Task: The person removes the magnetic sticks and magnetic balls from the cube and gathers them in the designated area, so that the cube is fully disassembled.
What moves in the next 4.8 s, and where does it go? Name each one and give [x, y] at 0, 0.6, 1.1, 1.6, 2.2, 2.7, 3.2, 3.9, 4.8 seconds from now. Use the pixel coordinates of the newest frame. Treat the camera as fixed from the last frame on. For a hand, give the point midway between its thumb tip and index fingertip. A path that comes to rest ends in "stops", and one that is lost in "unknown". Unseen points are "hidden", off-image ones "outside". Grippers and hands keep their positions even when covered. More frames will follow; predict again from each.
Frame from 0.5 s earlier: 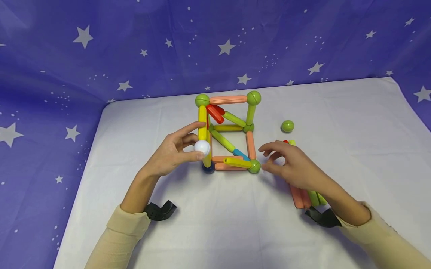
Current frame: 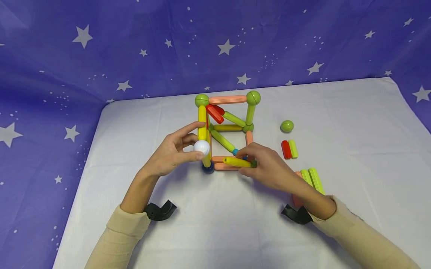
long yellow magnetic stick: [237, 162] [239, 156] [240, 149] [256, 154] [281, 169] [308, 176] [328, 181] [325, 186] [322, 176]
right hand: [237, 166] [237, 160] [238, 155] [254, 154] [273, 165] [300, 170] [320, 176] [318, 178] [256, 162]

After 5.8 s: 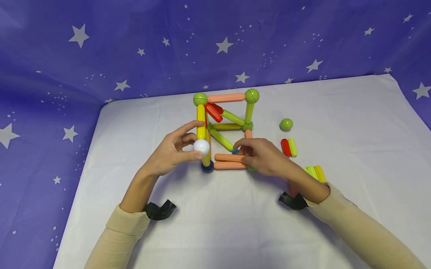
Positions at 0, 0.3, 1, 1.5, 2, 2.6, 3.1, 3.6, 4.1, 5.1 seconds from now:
long pink magnetic stick: [230, 158] [238, 158] [230, 156] [244, 158] [263, 164] [294, 166] [326, 171] [332, 181] [332, 183] [325, 177]
right hand: [238, 157] [242, 162] [233, 158] [242, 160] [260, 169] [290, 168] [320, 172] [325, 181] [323, 177] [305, 156]

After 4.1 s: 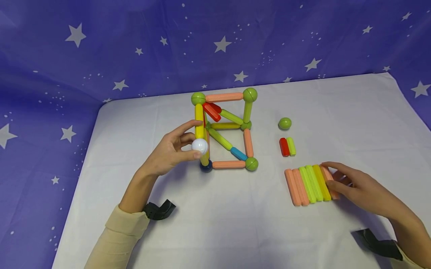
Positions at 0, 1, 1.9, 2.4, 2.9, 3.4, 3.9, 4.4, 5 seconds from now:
long pink magnetic stick: [330, 182] [319, 178] stops
short red magnetic stick: [212, 112] [212, 112] [210, 111] [209, 116] [228, 129] [271, 136] [297, 141] [295, 145] [294, 145]
right hand: [322, 176] [303, 155] [210, 115] [205, 114] [226, 129] [270, 135] [295, 139] [293, 142] [281, 146]

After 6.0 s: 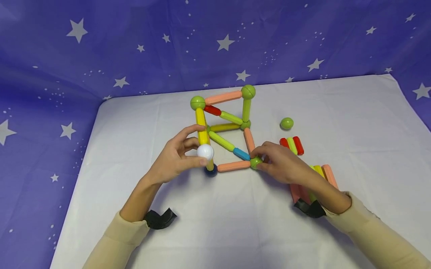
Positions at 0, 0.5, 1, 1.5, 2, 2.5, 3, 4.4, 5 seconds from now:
magnetic stick and ball cube: [226, 132] [225, 136] [225, 136] [224, 136] [226, 136] [222, 143] [224, 145] [218, 141] [219, 140]
white magnetic ball: [205, 152] [223, 165] [224, 165] [223, 165] [225, 164] [248, 155] [255, 156] [255, 147] [257, 148]
left hand: [206, 145] [212, 154] [213, 151] [204, 134] [198, 116] [197, 132] [203, 138] [203, 145] [201, 143]
right hand: [254, 164] [261, 155] [236, 161] [223, 167] [219, 170] [244, 161] [250, 163] [246, 151] [249, 151]

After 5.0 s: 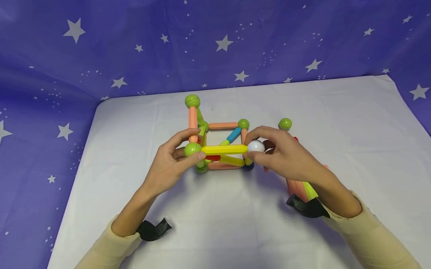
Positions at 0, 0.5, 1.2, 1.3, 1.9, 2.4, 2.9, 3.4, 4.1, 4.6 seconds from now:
white magnetic ball: [256, 149] [268, 141] [300, 120] stops
long yellow magnetic stick: [249, 160] [249, 160] [249, 160] [249, 160] [249, 160] [249, 160] [249, 160] [254, 155] [255, 148] [284, 160]
right hand: [248, 152] [258, 143] [294, 119] [296, 119] [295, 121] [298, 120] [284, 133] [249, 162] [250, 155] [276, 153]

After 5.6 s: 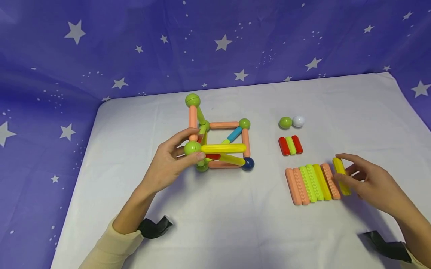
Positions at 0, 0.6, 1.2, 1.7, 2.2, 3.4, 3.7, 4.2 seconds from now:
long yellow magnetic stick: [224, 149] [224, 149] [224, 149] [224, 149] [224, 150] [281, 157] [293, 164] [326, 172]
right hand: [334, 167] [333, 171] [326, 161] [269, 153] [226, 154] [273, 153] [285, 159] [319, 166]

